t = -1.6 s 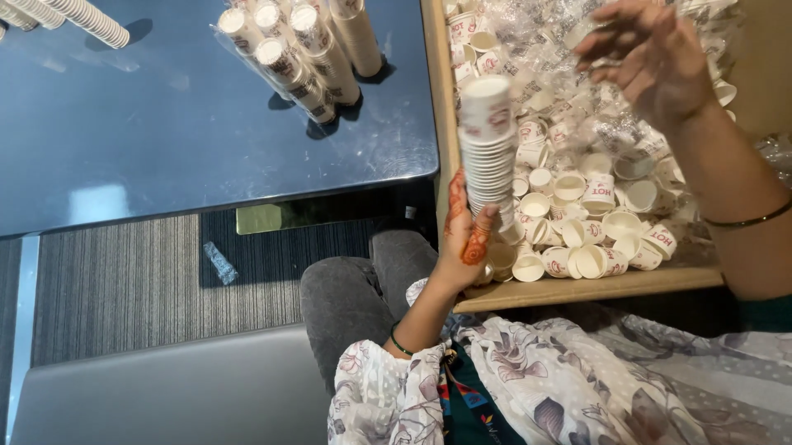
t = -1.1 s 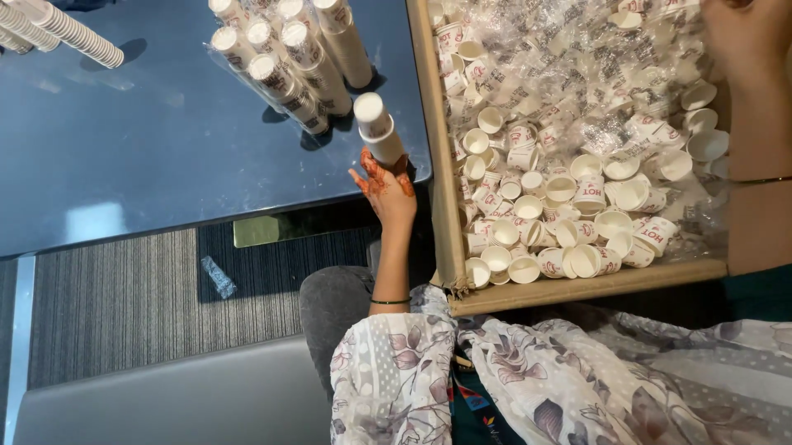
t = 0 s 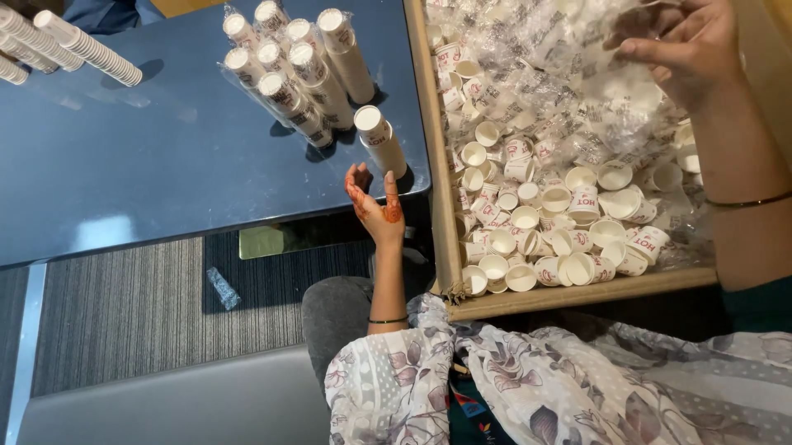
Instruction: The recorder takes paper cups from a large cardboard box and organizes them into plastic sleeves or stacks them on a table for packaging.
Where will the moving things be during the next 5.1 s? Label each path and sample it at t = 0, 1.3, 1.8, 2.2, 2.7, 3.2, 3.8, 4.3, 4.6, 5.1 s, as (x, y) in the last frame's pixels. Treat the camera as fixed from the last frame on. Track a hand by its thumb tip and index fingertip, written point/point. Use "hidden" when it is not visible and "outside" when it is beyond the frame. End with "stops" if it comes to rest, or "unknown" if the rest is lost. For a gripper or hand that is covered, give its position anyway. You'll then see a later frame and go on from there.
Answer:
tall stack of paper cups: (381, 142) (381, 142) (381, 142) (381, 142) (381, 142) (381, 142) (381, 142) (381, 142) (381, 142) (377, 162)
clear printed plastic sleeve: hidden hidden hidden hidden (588, 289) (563, 266) (498, 90) (372, 89) (369, 80) (382, 152)
left hand: (392, 173)/(358, 163) (525, 298)/(524, 253) (508, 286)/(503, 275) (509, 295)/(509, 262) (506, 219)/(513, 220) (509, 209)/(518, 211) (407, 207)/(405, 171) (345, 139)/(349, 131) (365, 142)/(378, 146) (390, 187)/(382, 188)
right hand: (629, 32)/(642, 12) (535, 139)/(514, 128) (541, 246)/(518, 245) (543, 181)/(528, 175) (522, 173)/(498, 168) (526, 228)/(504, 226) (462, 151)/(453, 157) (405, 95)/(404, 92) (412, 113)/(412, 114) (416, 145)/(417, 138)

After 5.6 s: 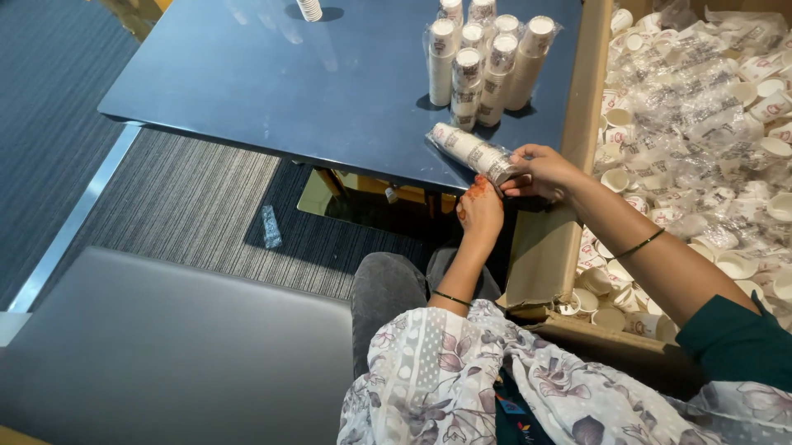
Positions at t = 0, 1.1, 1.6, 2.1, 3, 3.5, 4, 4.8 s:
tall stack of paper cups: (474, 153) (509, 306) (539, 336) (554, 347) (550, 305) (557, 328) (527, 333) (509, 316)
clear printed plastic sleeve: (474, 153) (517, 303) (543, 333) (559, 341) (553, 301) (563, 322) (532, 327) (519, 309)
left hand: (490, 188)/(486, 187) (518, 211)/(527, 225) (519, 239)/(525, 242) (512, 233)/(506, 227) (484, 236)/(486, 240) (520, 237)/(529, 238) (507, 229)/(518, 226) (456, 227)/(466, 223)
right hand: (511, 158)/(510, 161) (559, 234)/(547, 227) (534, 238)/(523, 246) (523, 235)/(501, 244) (569, 194)/(556, 207) (567, 202)/(553, 213) (541, 207)/(540, 213) (510, 237)/(495, 236)

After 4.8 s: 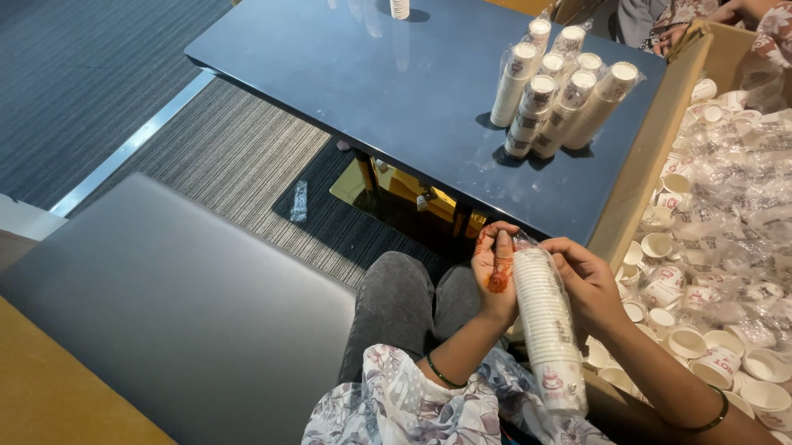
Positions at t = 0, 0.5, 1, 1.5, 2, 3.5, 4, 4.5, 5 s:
tall stack of paper cups: (548, 329) (544, 333) (528, 322) (544, 340) (516, 302) (580, 257) (580, 256) (584, 227) (530, 220)
clear printed plastic sleeve: (548, 329) (544, 333) (528, 322) (544, 340) (516, 302) (580, 257) (580, 256) (584, 227) (530, 220)
left hand: (506, 234)/(516, 233) (526, 239)/(521, 212) (560, 256)/(553, 255) (557, 255)/(558, 259) (458, 215)/(469, 211) (511, 231)/(507, 226) (511, 230)/(508, 227) (531, 241)/(531, 230) (549, 255)/(534, 228)
right hand: (556, 257)/(539, 253) (567, 254)/(554, 276) (556, 266)/(545, 272) (555, 270)/(546, 276) (529, 295)/(526, 253) (537, 276)/(542, 242) (536, 276)/(541, 244) (558, 265)/(565, 233) (542, 264)/(561, 219)

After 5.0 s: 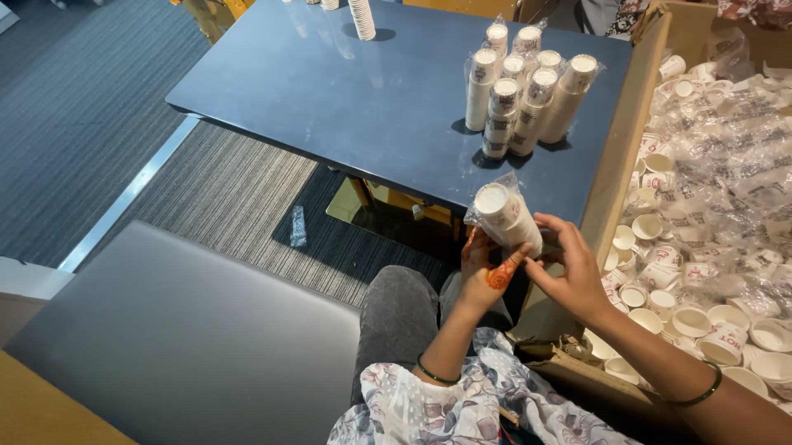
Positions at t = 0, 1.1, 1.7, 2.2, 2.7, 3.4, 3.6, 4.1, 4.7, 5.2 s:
tall stack of paper cups: (507, 220) (510, 139) stops
clear printed plastic sleeve: (507, 220) (510, 139) stops
short stack of paper cups: hidden hidden hidden hidden hidden (640, 313) (629, 313) (653, 345) (614, 291) (602, 293)
few nested paper cups: hidden hidden hidden hidden hidden hidden hidden hidden (648, 241) (631, 279)
left hand: (532, 251)/(514, 226) (508, 185)/(475, 158) (603, 281)/(607, 265) (622, 335)/(629, 330) (638, 348)/(645, 345) (640, 340)/(626, 275) (632, 343)/(612, 289) (649, 365)/(633, 353) (604, 303)/(594, 270) (596, 296)/(592, 268)
right hand: (526, 261)/(537, 215) (526, 258)/(542, 213) (787, 162)/(791, 147) (625, 241)/(626, 242) (625, 274)/(632, 270) (639, 302)/(624, 280) (621, 247)/(597, 256) (590, 312)/(584, 312) (662, 254)/(645, 220) (626, 306)/(606, 272)

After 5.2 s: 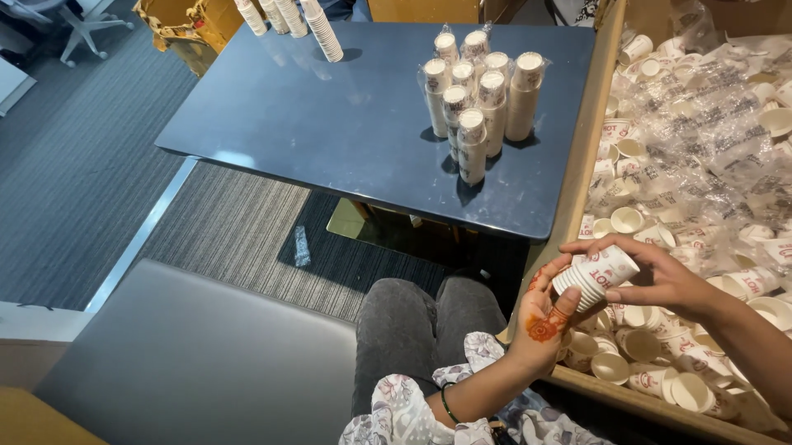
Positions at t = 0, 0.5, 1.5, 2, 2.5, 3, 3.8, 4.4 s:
short stack of paper cups: (584, 284) (591, 292) (602, 297) (599, 307) (565, 282) (630, 312) (620, 309) (627, 312)
crumpled clear plastic sleeves: hidden hidden hidden hidden hidden hidden (770, 162) outside
left hand: (574, 288)/(571, 260) (602, 313)/(589, 271) (606, 317)/(603, 288) (607, 332)/(598, 290) (576, 295)/(555, 268) (651, 337)/(633, 317) (637, 331)/(625, 293) (644, 336)/(638, 299)
right hand: (609, 295)/(587, 262) (600, 291)/(587, 266) (587, 283)/(573, 291) (611, 256)/(610, 240) (618, 268)/(624, 262) (632, 220)/(611, 219) (699, 209)/(711, 180) outside

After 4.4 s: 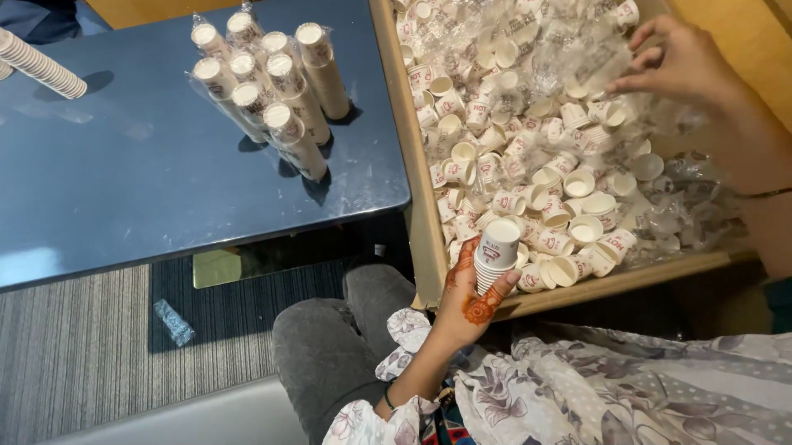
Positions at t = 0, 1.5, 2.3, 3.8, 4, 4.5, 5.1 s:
crumpled clear plastic sleeves: (588, 62) (643, 102) stops
few nested white cups: hidden hidden hidden hidden hidden (495, 160) (486, 212)
left hand: (515, 273)/(500, 240) (504, 273)/(487, 240) (503, 271)/(491, 239) (492, 265)/(479, 227) (496, 265)/(482, 230) (494, 264)/(479, 229) (486, 264)/(474, 231)
right hand: (614, 87)/(632, 53) (516, 257)/(475, 239) (530, 223)/(531, 215) (499, 242)/(471, 220) (498, 244)/(471, 225) (492, 183)/(479, 157) (506, 208)/(457, 216)

